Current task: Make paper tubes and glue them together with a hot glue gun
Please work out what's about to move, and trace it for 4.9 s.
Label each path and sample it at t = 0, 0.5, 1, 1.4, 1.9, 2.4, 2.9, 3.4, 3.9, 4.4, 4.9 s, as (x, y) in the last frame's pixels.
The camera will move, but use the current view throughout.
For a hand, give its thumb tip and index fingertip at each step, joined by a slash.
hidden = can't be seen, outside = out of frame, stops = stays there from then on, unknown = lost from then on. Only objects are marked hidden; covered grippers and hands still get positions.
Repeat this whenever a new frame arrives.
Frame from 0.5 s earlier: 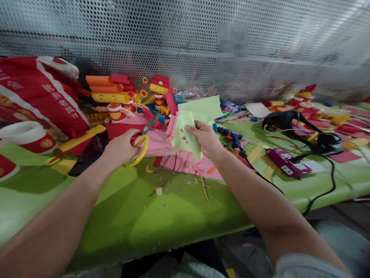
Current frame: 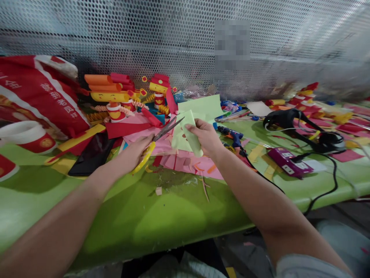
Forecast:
light green paper tube: (190, 134) (188, 139) (188, 140) (189, 140) (189, 141) (190, 140) (190, 147) (182, 142) (173, 149) (170, 154) (157, 140)
scissors with yellow and red handles: (154, 141) (156, 143) (155, 143) (155, 143) (155, 143) (156, 143) (157, 144) (139, 141) (138, 160) stops
left hand: (149, 146)/(158, 137) (148, 151)/(158, 141) (145, 154)/(159, 141) (145, 153)/(158, 143) (149, 150)/(158, 145) (150, 152)/(156, 147) (150, 153)/(159, 142) (140, 146)/(139, 138) (164, 150)/(162, 151) (167, 157)/(160, 166) (142, 140)/(141, 147)
right hand: (184, 126)/(187, 126) (179, 133)/(180, 132) (178, 134)/(180, 134) (179, 134)/(180, 133) (180, 134)/(181, 133) (180, 133)/(181, 132) (177, 140)/(177, 138) (176, 141)/(176, 136) (166, 156)/(163, 147) (164, 162)/(159, 150) (170, 114)/(170, 114)

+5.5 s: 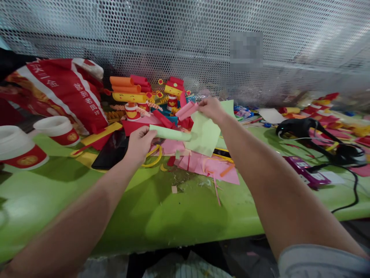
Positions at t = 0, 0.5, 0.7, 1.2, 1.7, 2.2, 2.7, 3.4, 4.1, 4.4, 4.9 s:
light green paper tube: (170, 134) (188, 137) (188, 139) (186, 136) (183, 137) (184, 140) (185, 137) (184, 142) (181, 137) (176, 133) (177, 134)
pair of joined pink paper tubes: (187, 111) (194, 118) (192, 126) (193, 124) (192, 125) (189, 129) (190, 123) (189, 130) (183, 126) (177, 122) (177, 123)
left hand: (157, 132)/(156, 135) (176, 139)/(173, 138) (176, 139)/(172, 139) (170, 137)/(169, 138) (169, 137)/(167, 137) (170, 140)/(165, 139) (164, 136)/(159, 132) (173, 140)/(169, 136) (169, 134)/(165, 137) (162, 130)/(159, 132) (159, 132)/(159, 132)
right hand: (196, 109)/(196, 110) (205, 127)/(206, 129) (202, 131)/(204, 132) (202, 131)/(203, 132) (200, 136)/(202, 135) (196, 137)/(199, 137) (197, 133)/(200, 134) (196, 137)/(197, 138) (204, 127)/(202, 129) (202, 133)/(203, 129) (201, 128)/(201, 132)

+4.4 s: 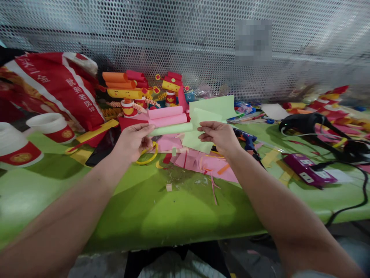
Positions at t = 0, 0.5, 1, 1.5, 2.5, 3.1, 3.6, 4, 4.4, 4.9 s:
light green paper tube: (171, 129) (172, 131) (173, 135) (175, 135) (179, 143) (183, 153) (181, 144) (179, 139) (177, 132) (171, 127)
pair of joined pink paper tubes: (168, 117) (168, 118) (172, 122) (174, 123) (176, 123) (181, 128) (176, 121) (169, 114) (168, 115) (161, 113)
blue hot glue gun: (245, 137) (245, 137) (245, 137) (245, 137) (245, 137) (245, 137) (245, 137) (246, 137) (249, 136) (282, 119)
left hand: (156, 126)/(153, 129) (153, 128)/(153, 129) (157, 131)/(157, 130) (159, 133)/(159, 132) (162, 134)/(164, 133) (174, 145)/(175, 143) (170, 136)/(168, 137) (165, 130)/(163, 133) (162, 128)/(159, 132) (155, 126)/(154, 131)
right hand: (199, 129)/(199, 126) (197, 124)/(198, 129) (192, 135)/(193, 131) (194, 134)/(193, 129) (193, 131)/(194, 128) (197, 126)/(198, 133) (212, 111)/(212, 119) (243, 135)/(252, 143) (245, 139)/(253, 140) (255, 128)/(263, 127)

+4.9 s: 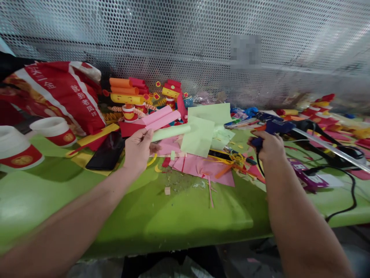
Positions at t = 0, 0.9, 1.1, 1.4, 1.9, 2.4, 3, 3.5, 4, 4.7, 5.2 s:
light green paper tube: (171, 132) (170, 131) (170, 132) (170, 131) (170, 131) (170, 132) (170, 131) (175, 133) (176, 134) stops
blue hot glue gun: (274, 126) (249, 128) (255, 129) (262, 132) (250, 140) (259, 138) (278, 123) (203, 148) (201, 150) stops
right hand: (251, 134)/(258, 133) (235, 136)/(240, 136) unknown

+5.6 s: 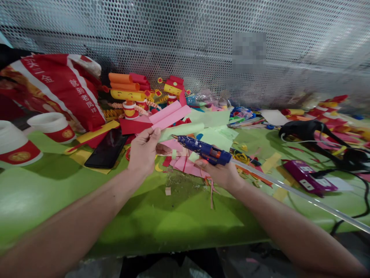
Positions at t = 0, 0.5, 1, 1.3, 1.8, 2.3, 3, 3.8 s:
light green paper tube: (182, 130) (182, 130) (182, 130) (181, 129) (180, 128) (178, 128) (176, 127) (175, 126)
pair of joined pink paper tubes: (170, 115) (171, 115) (171, 115) (169, 113) (167, 113) (166, 112) stops
blue hot glue gun: (206, 151) (205, 151) (205, 151) (209, 150) (211, 148) (214, 146) (216, 146) (217, 144)
left hand: (164, 128)/(161, 132) (165, 129)/(163, 132) (164, 129)/(162, 132) (161, 127)/(160, 130) (158, 125)/(157, 129) (156, 125)/(156, 129) (154, 124)/(154, 128) (152, 123)/(154, 127)
right hand: (193, 162)/(201, 161) (194, 161)/(201, 162) (194, 161)/(201, 161) (194, 160)/(202, 160) (197, 158)/(206, 159) (200, 155)/(207, 154) (200, 154)/(206, 153) (202, 152)/(209, 153)

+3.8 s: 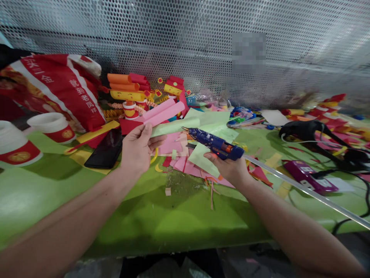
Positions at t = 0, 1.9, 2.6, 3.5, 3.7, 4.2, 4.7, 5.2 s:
light green paper tube: (175, 127) (183, 139) (193, 148) (192, 146) stops
pair of joined pink paper tubes: (163, 113) (174, 120) (193, 127) (189, 130) stops
blue hot glue gun: (218, 144) (244, 139) (248, 141) stops
left hand: (152, 123)/(154, 127) (161, 132)/(163, 133) (172, 142)/(175, 137) (168, 141)/(169, 134) (167, 141)/(168, 134) stops
right hand: (202, 152)/(210, 154) (248, 131)/(251, 138) (214, 130)/(212, 135) (209, 139)/(210, 137) (208, 140)/(210, 138) (207, 141)/(208, 139) (205, 141)/(206, 140) (211, 135)/(206, 141)

